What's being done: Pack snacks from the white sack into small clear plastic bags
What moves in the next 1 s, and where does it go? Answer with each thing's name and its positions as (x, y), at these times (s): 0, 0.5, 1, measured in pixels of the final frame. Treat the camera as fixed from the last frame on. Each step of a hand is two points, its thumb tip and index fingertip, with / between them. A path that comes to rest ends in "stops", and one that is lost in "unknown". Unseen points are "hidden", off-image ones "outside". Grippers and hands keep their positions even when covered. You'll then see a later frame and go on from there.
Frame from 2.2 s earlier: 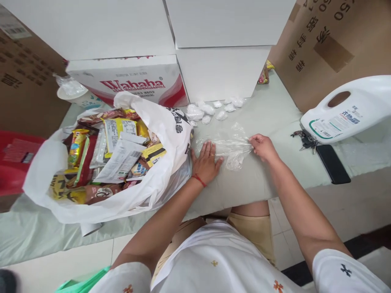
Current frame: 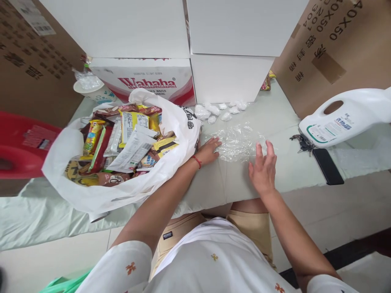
clear plastic wrap: (238, 142) (240, 145) (243, 159)
left hand: (217, 153)/(222, 144) (215, 153)/(222, 143) (221, 145)/(223, 144)
right hand: (252, 162)/(256, 144) (241, 165)/(236, 166) (215, 190)/(212, 190)

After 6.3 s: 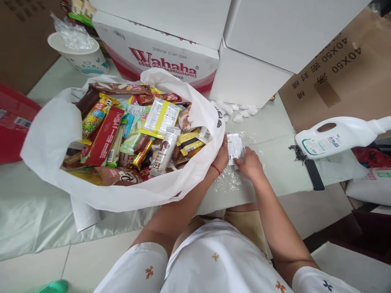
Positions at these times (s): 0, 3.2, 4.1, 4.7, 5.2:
clear plastic wrap: (235, 173) (248, 159) (244, 161) (246, 158) (246, 153)
flat white snack packets: (235, 148) hidden (240, 171) (244, 170) (244, 168)
white and brown snack bar: (165, 151) hidden (243, 165) (244, 160) (247, 158)
right hand: (236, 159)/(244, 148) (218, 177)/(224, 168) (269, 200)/(265, 199) (269, 173)/(268, 176) (255, 166)/(254, 153)

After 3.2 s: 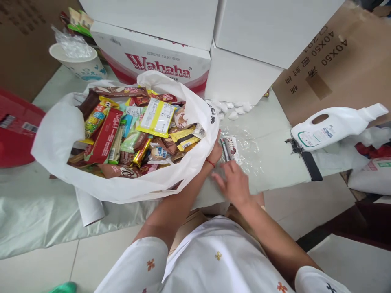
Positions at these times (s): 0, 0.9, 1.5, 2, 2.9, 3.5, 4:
clear plastic wrap: (244, 153) (240, 155) (242, 153) (242, 148) (239, 149) (237, 148) (236, 144)
flat white snack packets: hidden (236, 164) (241, 164) (241, 162) (239, 162) (237, 161) (248, 164)
right hand: (216, 171)/(221, 163) (265, 190)/(262, 190) (266, 166)/(265, 170) (251, 159)/(249, 146) (250, 155)/(248, 158) (246, 157)/(246, 161) (246, 153)/(245, 157)

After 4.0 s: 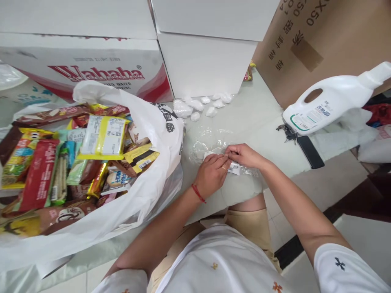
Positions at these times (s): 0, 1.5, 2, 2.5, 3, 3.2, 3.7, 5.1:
clear plastic wrap: (217, 146) (241, 163) (241, 168) (228, 164) (211, 158) (209, 160) (224, 165) (237, 173)
flat white snack packets: (232, 168) hidden (230, 167) (231, 166) (219, 160) (216, 164) (223, 164) (236, 174)
white and brown snack bar: hidden hidden (231, 163) (232, 162) (220, 158) (217, 160) hidden hidden
left hand: (229, 169)/(236, 164) (236, 169)/(239, 160) (220, 166)/(223, 155) (222, 177)/(236, 175) (218, 181)/(229, 181) (195, 170)/(201, 173) (215, 153)/(218, 152) (250, 189)/(237, 173)
right hand: (227, 156)/(228, 159) (226, 175)/(221, 172) (269, 185)/(261, 180) (252, 170)/(253, 172) (233, 167)/(229, 160) (232, 171)/(227, 160) (231, 169)/(225, 160) (245, 163)/(236, 158)

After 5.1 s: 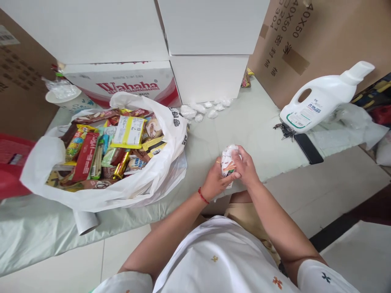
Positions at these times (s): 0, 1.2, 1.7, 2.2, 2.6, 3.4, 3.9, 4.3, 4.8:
clear plastic wrap: (230, 160) (228, 162) (225, 160) (225, 165) (211, 171) (203, 163) (206, 164) (213, 168) (212, 172)
flat white snack packets: (230, 161) (228, 163) (225, 162) (225, 166) (204, 167) (203, 164) (206, 164) (213, 168) (212, 172)
left hand: (240, 171)/(231, 161) (213, 156)/(222, 155) (231, 166)/(232, 163) (226, 164)/(230, 164) (196, 149)/(208, 156) (202, 151)/(209, 159) (195, 148)/(207, 157) (215, 155)/(214, 152) (202, 148)/(214, 157)
right hand: (234, 148)/(229, 147) (232, 149)/(229, 151) (226, 155)/(223, 153) (224, 157)/(216, 158) (235, 159)/(226, 156) (210, 172)/(213, 156) (212, 177)/(209, 175) (216, 177)/(216, 180) (214, 180)/(219, 178)

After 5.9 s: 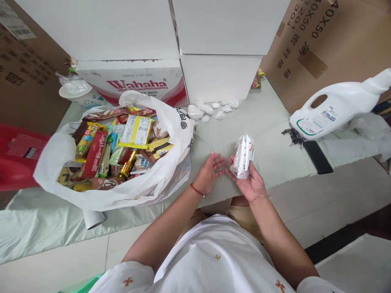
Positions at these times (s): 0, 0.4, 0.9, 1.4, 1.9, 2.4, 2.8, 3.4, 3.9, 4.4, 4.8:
clear plastic wrap: (243, 157) (241, 154) (265, 152) (235, 151) (229, 151) (230, 153) (230, 155) (229, 150) (238, 149) (274, 100) (265, 70)
flat white snack packets: (244, 156) (241, 154) (268, 151) (235, 151) (228, 154) (230, 153) (230, 155) (229, 150) (238, 149) (274, 100) (265, 70)
left hand: (215, 150)/(222, 154) (249, 165)/(248, 161) (227, 150)/(230, 148) (241, 139)/(240, 144) (229, 144)/(225, 145) (230, 142)/(228, 145) (233, 137)/(227, 141) (228, 135)/(226, 135) (232, 136)/(229, 133) (206, 177)/(209, 176) (204, 179)/(209, 177)
right hand: (248, 160)/(238, 156) (245, 158)/(235, 156) (274, 156)/(257, 152) (238, 160)/(235, 157) (232, 162)/(241, 142) (230, 153)/(233, 146) (231, 146)/(228, 147) (231, 158)/(230, 151) (241, 153)/(241, 146) (277, 96)/(277, 103) (273, 101)/(272, 104)

